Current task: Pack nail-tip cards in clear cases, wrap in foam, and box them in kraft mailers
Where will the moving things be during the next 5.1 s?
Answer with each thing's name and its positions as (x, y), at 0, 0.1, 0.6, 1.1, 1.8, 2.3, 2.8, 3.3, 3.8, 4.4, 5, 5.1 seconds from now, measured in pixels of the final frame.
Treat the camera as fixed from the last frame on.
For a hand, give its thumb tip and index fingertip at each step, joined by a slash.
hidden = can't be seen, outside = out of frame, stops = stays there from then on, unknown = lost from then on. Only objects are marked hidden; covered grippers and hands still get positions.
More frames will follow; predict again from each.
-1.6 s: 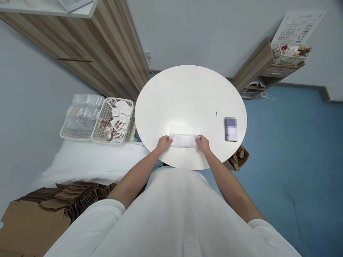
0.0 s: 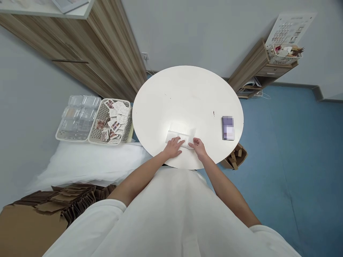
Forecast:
white foam-wrapped packet: (182, 138) (181, 138) (184, 139) (184, 139) (178, 142) (179, 142) (178, 139) (179, 139) (179, 139) (180, 148) (182, 140) (181, 140)
left hand: (181, 151)/(185, 142) (181, 152)/(185, 142) (186, 157)/(192, 147) (184, 158)/(191, 150) (173, 148)/(166, 144) (176, 147)/(172, 148) (182, 151)/(182, 150) (179, 151)/(178, 144) (180, 152)/(179, 142) (177, 157)/(183, 151) (178, 143)/(176, 141) (178, 143)/(176, 140)
right hand: (190, 143)/(193, 139) (190, 142)/(194, 140) (195, 146)/(196, 145) (193, 147)/(192, 141) (185, 151)/(185, 140) (184, 151)/(185, 140) (183, 149)/(181, 142) (182, 149)/(182, 143) (183, 156)/(178, 145) (184, 158)/(181, 151) (184, 144)/(186, 137) (184, 148)/(186, 138)

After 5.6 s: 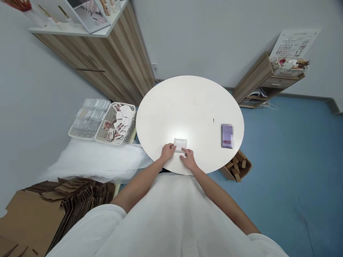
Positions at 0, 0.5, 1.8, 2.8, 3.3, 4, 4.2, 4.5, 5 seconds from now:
white foam-wrapped packet: (181, 145) (176, 145) (145, 122) stops
kraft cardboard mailer box: (29, 220) (29, 220) (29, 220) (29, 220) (29, 220) (33, 226) (30, 226) (25, 230) (5, 236)
left hand: (176, 147)/(174, 146) (171, 149)/(170, 146) (143, 132)/(141, 125) (138, 171)/(138, 164) (44, 236)/(41, 230) (47, 251)/(35, 244) (37, 253)/(48, 244) outside/(44, 253) outside
right hand: (181, 157)/(182, 149) (179, 155)/(179, 146) (146, 138)/(148, 125) (148, 167)/(145, 162) (75, 206)/(61, 209) (40, 208)/(46, 204) (24, 223)/(29, 210) (47, 248)/(59, 236) unknown

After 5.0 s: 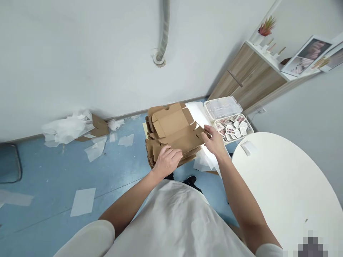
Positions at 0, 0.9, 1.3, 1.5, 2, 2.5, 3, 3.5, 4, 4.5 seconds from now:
kraft cardboard mailer box: (176, 128) (279, 187) (272, 201) (268, 200) (265, 192) (262, 192) (262, 194) (264, 193) (261, 192) (258, 189)
left hand: (179, 156)/(182, 156) (259, 187)/(251, 176) (256, 191)/(259, 184) (254, 186)/(257, 180) (249, 175)/(253, 171) (246, 194)/(254, 191) (250, 196)/(252, 198) (250, 198)/(266, 188) (248, 197)/(265, 188) (245, 187)/(249, 169)

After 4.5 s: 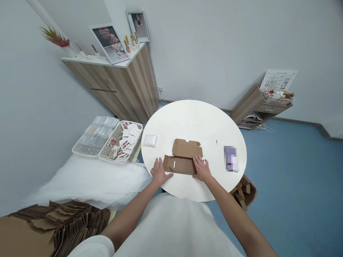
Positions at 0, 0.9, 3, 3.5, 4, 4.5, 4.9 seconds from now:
kraft cardboard mailer box: (185, 158) (182, 157) (184, 158) (185, 159) (190, 158) (193, 155) (193, 155)
left hand: (171, 173)/(162, 157) (167, 166)/(166, 163) (181, 177)/(176, 156) (181, 178)/(174, 160) unknown

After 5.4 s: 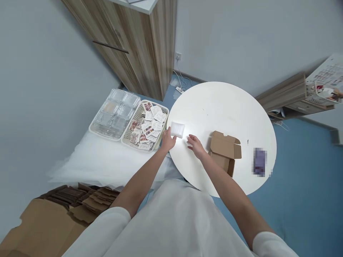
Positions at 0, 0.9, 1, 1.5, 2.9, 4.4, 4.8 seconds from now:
white foam-wrapped packet: (177, 130) (202, 145) (210, 151) (222, 162) (225, 162) hidden hidden
kraft cardboard mailer box: (224, 154) (224, 154) (224, 154) (224, 154) (227, 154) (222, 164) (224, 165)
left hand: (176, 136)/(170, 128) (194, 151)/(195, 145) (203, 158)/(203, 150) (222, 172)/(217, 163) (211, 146)/(214, 148) (217, 178)/(213, 163) (217, 168)/(213, 155)
right hand: (189, 138)/(189, 135) (207, 153)/(206, 149) (215, 159)/(214, 155) (226, 170)/(224, 165) (253, 155)/(238, 150) (231, 183)/(230, 169) (243, 171)/(237, 161)

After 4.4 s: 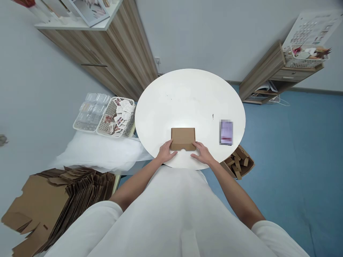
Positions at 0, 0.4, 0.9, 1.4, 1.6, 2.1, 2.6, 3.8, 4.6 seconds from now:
kraft cardboard mailer box: (183, 139) (182, 138) (183, 137) (184, 138) (183, 138) (183, 138) (183, 137) (182, 148) (235, 173)
left hand: (177, 152)/(174, 139) (174, 141)/(171, 131) (175, 138)/(172, 128) (171, 132)/(173, 132) (171, 132)/(173, 133) (171, 133)/(173, 132) (171, 138)/(173, 134) unknown
right hand: (192, 155)/(193, 143) (196, 139)/(194, 133) (196, 133)/(194, 137) (196, 135)/(194, 133) (196, 137)/(194, 134) (196, 137)/(194, 134) (195, 142)/(195, 134) (191, 155)/(196, 147) (245, 182)/(251, 178)

